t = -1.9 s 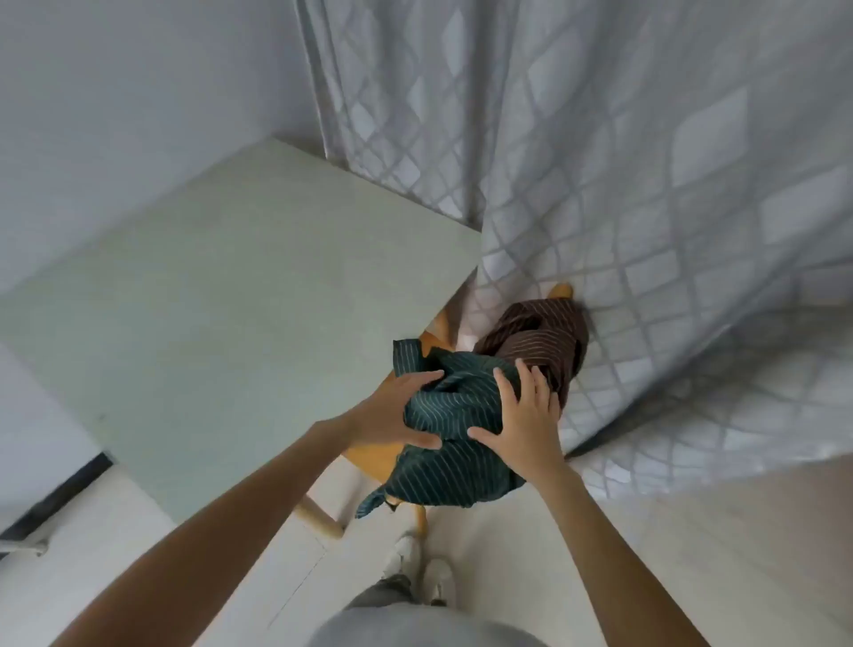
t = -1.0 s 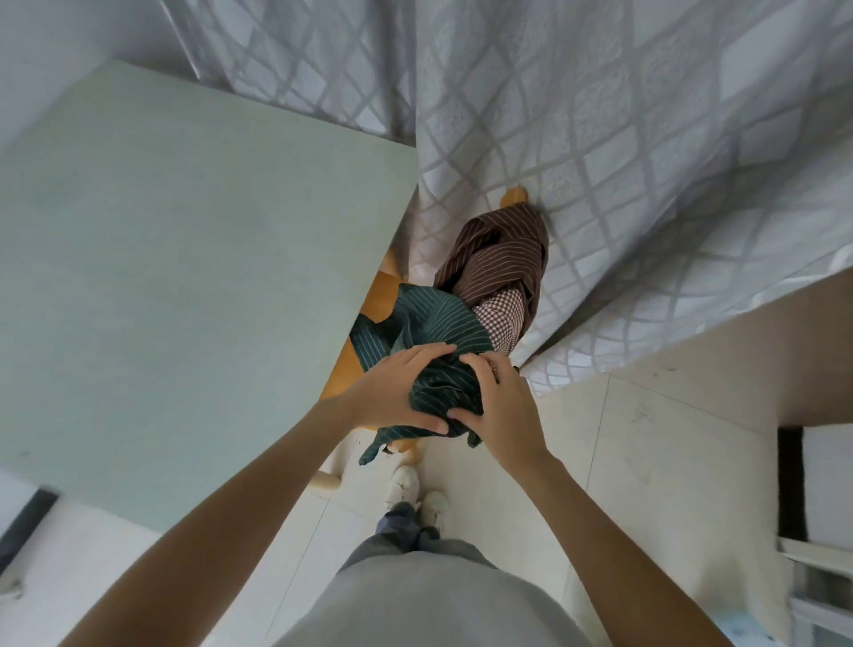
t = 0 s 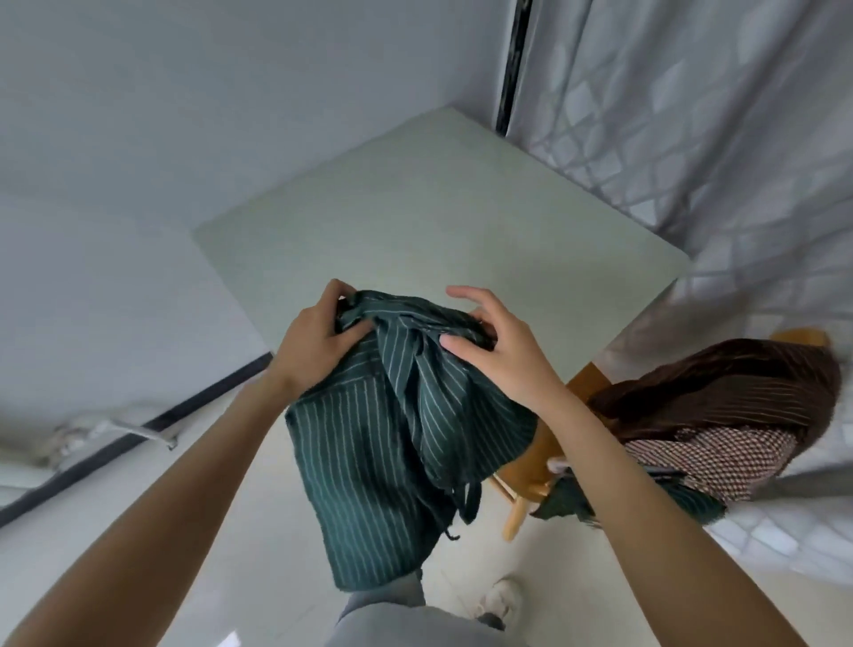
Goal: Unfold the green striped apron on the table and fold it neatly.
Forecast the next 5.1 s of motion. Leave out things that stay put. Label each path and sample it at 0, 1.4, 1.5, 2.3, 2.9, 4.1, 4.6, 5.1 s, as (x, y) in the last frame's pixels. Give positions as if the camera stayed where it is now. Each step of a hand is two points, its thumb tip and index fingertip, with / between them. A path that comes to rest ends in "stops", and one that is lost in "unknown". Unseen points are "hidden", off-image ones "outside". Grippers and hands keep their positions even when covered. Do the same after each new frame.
green striped apron: (400, 420) (373, 316) (370, 318) (377, 319) (369, 324) (403, 266) (408, 256) (408, 253)
left hand: (372, 317)/(355, 303) (332, 306)/(336, 303) (329, 307)/(332, 304) (334, 282)/(322, 261) (338, 293)/(344, 280) (400, 202)/(397, 184) (411, 192)/(407, 178) (477, 308)/(489, 291)
right hand: (441, 338)/(444, 294) (432, 303)/(428, 298) (426, 298)/(420, 289) (462, 294)/(457, 269) (430, 312)/(439, 294) (464, 221)/(481, 205) (467, 202)/(481, 187) (527, 334)/(537, 336)

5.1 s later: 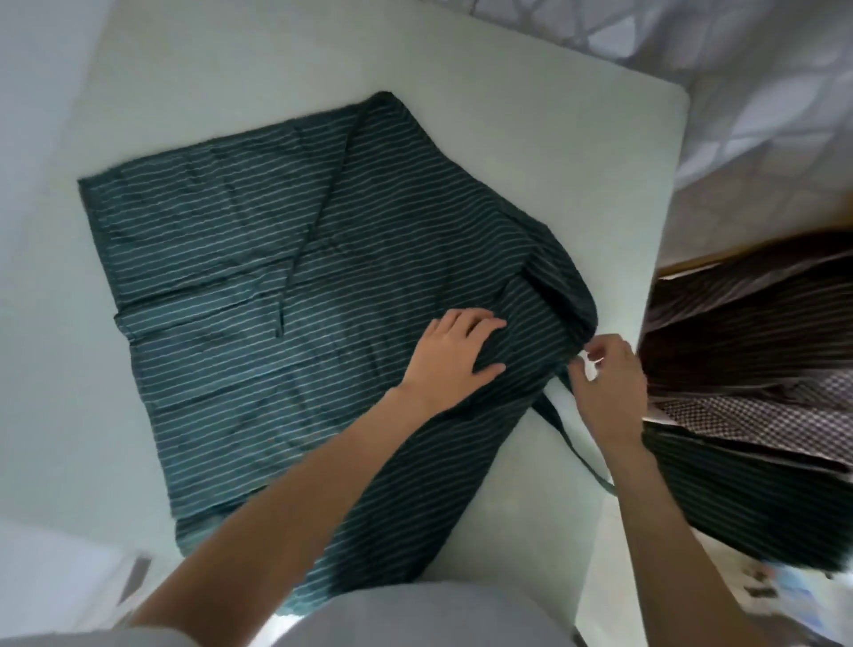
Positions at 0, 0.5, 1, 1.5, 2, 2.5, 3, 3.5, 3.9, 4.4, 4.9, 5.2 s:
green striped apron: (340, 320) (362, 343) (400, 363) (408, 355) (400, 338) (410, 327) (415, 351) (372, 404) (354, 419) (375, 476) (383, 501) (341, 377)
left hand: (503, 367)/(497, 324) (474, 408)/(471, 399) (550, 419)/(544, 371) (562, 325)/(549, 304) (552, 311)/(537, 285) (594, 351)/(579, 304) (455, 537)/(423, 512) (360, 560)/(362, 546) (334, 573)/(329, 557) outside/(257, 636) (135, 618)/(151, 575) (69, 355)/(79, 335)
right hand: (578, 359)/(589, 351) (583, 396)/(586, 388) (648, 345)/(649, 315) (579, 395)/(539, 387) (578, 282)/(572, 284) (620, 272)/(617, 237) (503, 498)/(479, 487) (390, 573)/(414, 529) (489, 514)/(474, 504) (534, 571)/(529, 553) (545, 457)/(550, 443) (494, 213)/(509, 206)

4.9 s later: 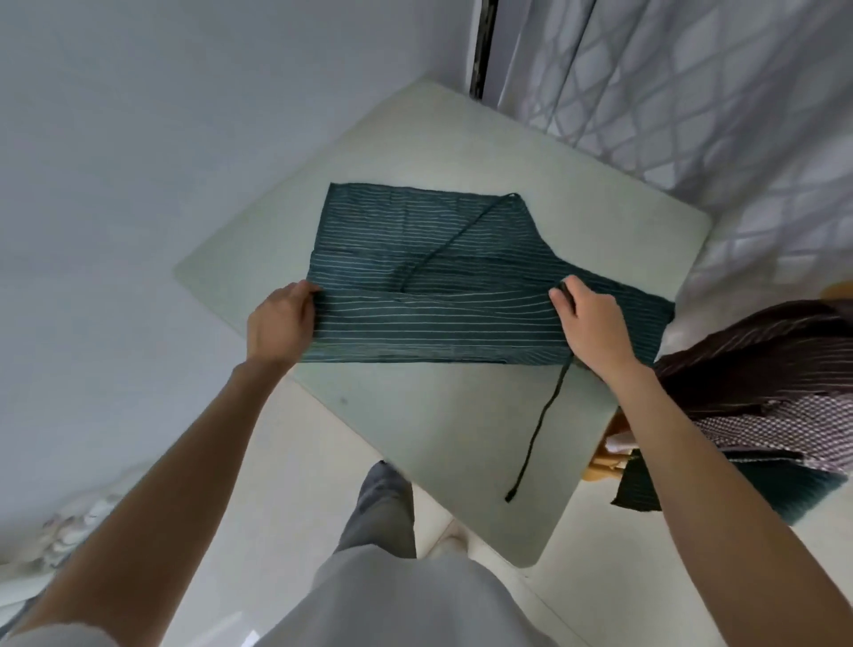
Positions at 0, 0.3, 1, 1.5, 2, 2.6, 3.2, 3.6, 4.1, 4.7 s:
green striped apron: (453, 287) (450, 235) (436, 250) (440, 254) (441, 258) (440, 258) (439, 251) (441, 254) (449, 244) (451, 254)
left hand: (303, 296)/(314, 288) (342, 174)/(343, 175) (395, 193)/(387, 191) (390, 194)/(387, 193) (393, 196)/(390, 192) (393, 195)/(390, 192) (393, 187)/(389, 188) (388, 180)/(386, 184) (460, 219)/(467, 211) (486, 296)/(498, 258)
right hand: (553, 288)/(558, 298) (558, 164)/(567, 173) (504, 175)/(502, 191) (511, 175)/(514, 177) (503, 189)/(495, 188) (510, 177)/(494, 172) (502, 163)/(504, 162) (519, 189)/(522, 193) (522, 211)/(532, 202) (625, 324)/(632, 319)

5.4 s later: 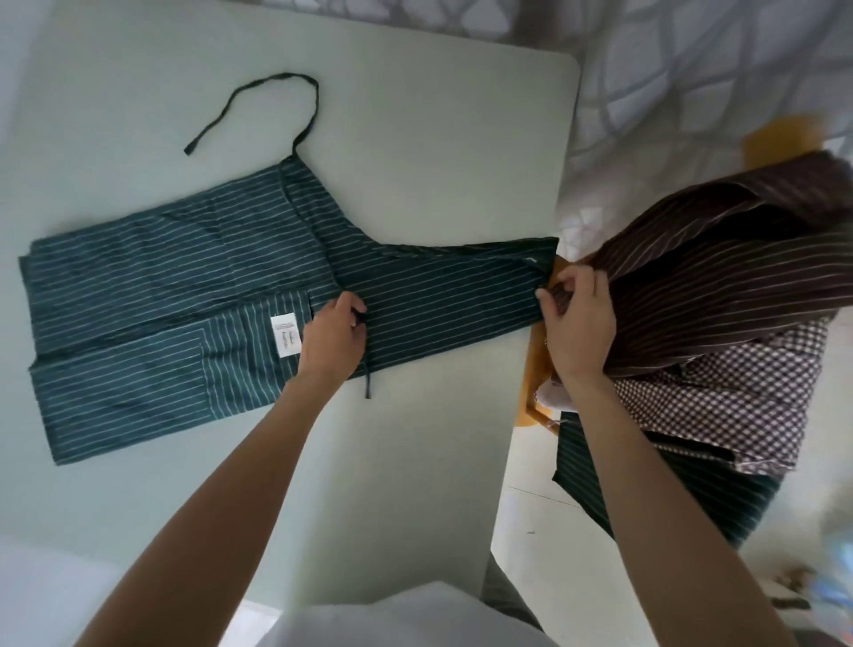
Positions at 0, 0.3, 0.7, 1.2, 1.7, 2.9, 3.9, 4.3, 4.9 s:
green striped apron: (267, 307) (272, 299) (285, 298) (310, 296) (290, 312) (260, 316) (210, 308) stops
left hand: (362, 320)/(360, 302) (473, 189)/(444, 138) (459, 254)/(461, 245) (498, 303)/(479, 263) (434, 372)/(433, 362) (202, 439)/(196, 410) (69, 288)/(81, 287) (66, 287)/(66, 290) (135, 291)/(138, 276)
right hand: (542, 288)/(560, 282) (527, 291)/(550, 286) (557, 289)/(555, 277) (577, 297)/(575, 298) (571, 313)/(580, 293) (320, 388)/(328, 382) (270, 229)/(281, 225) (292, 225)/(302, 222) (285, 243)/(292, 220)

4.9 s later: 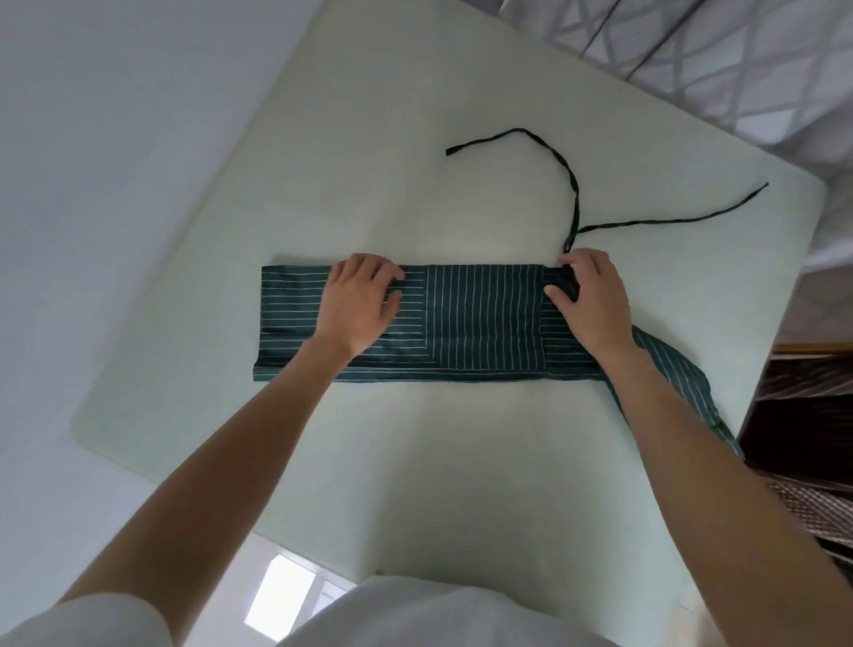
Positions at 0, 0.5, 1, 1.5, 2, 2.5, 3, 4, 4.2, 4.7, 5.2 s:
green striped apron: (460, 324) (492, 328) (473, 333) (475, 334) (491, 339) (486, 333) (492, 354) (575, 363) (573, 362) (601, 369) (604, 383)
left hand: (394, 292)/(396, 277) (521, 358)/(536, 329) (500, 357)/(493, 332) (535, 388)/(535, 326) (438, 345)/(442, 325) (244, 318)/(203, 304) (267, 295)/(265, 291) (484, 372)/(422, 323) (471, 384)/(433, 331) (460, 393)/(485, 360) (472, 406)/(499, 378)
right hand: (549, 286)/(561, 265) (649, 438)/(652, 436) (736, 325)/(740, 320) (712, 367)/(727, 360) (556, 384)/(552, 367) (398, 351)/(402, 318) (401, 374)/(402, 323) (582, 370)/(599, 342) (581, 373)/(605, 338) (702, 388)/(737, 346) (723, 412)/(731, 386)

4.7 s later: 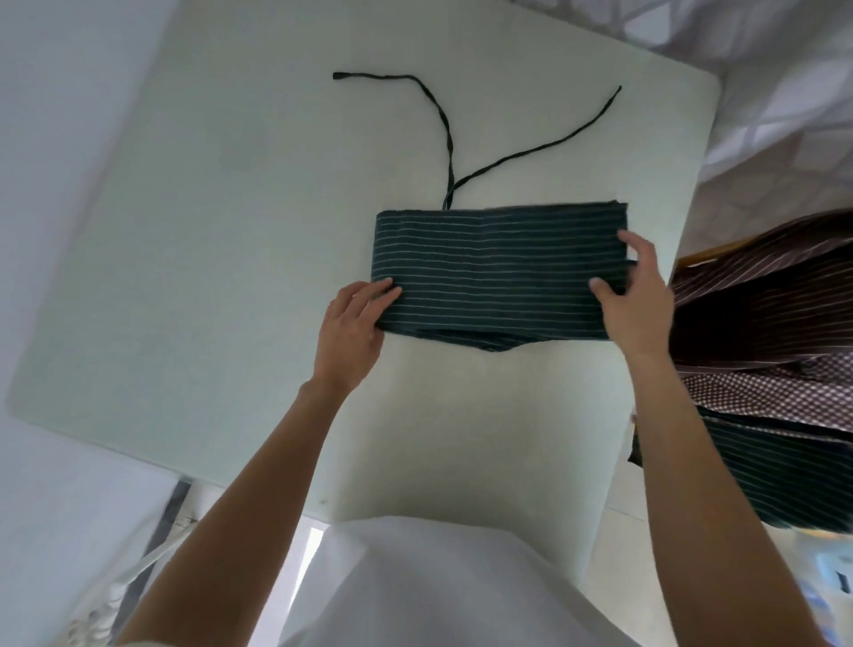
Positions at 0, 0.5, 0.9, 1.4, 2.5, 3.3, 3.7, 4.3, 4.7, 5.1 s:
green striped apron: (500, 276) (515, 295) (514, 297) (523, 286) (559, 219) (553, 216) (513, 313) (500, 362) (491, 353) (460, 380)
left hand: (376, 322)/(392, 285) (392, 334)/(415, 305) (406, 230)/(420, 208) (449, 376)/(427, 367) (535, 137)/(529, 141) (501, 288)/(525, 233) (461, 359)/(456, 349) (464, 360)/(450, 340) (453, 313)/(431, 309) (488, 410)/(477, 348)
right hand: (596, 279)/(620, 233) (629, 306)/(634, 281) (557, 324)/(561, 301) (557, 308)/(562, 277) (605, 249)/(606, 258) (578, 295)/(578, 266) (547, 372)/(543, 366) (555, 360)/(555, 351) (537, 346)/(545, 347) (501, 409)/(512, 406)

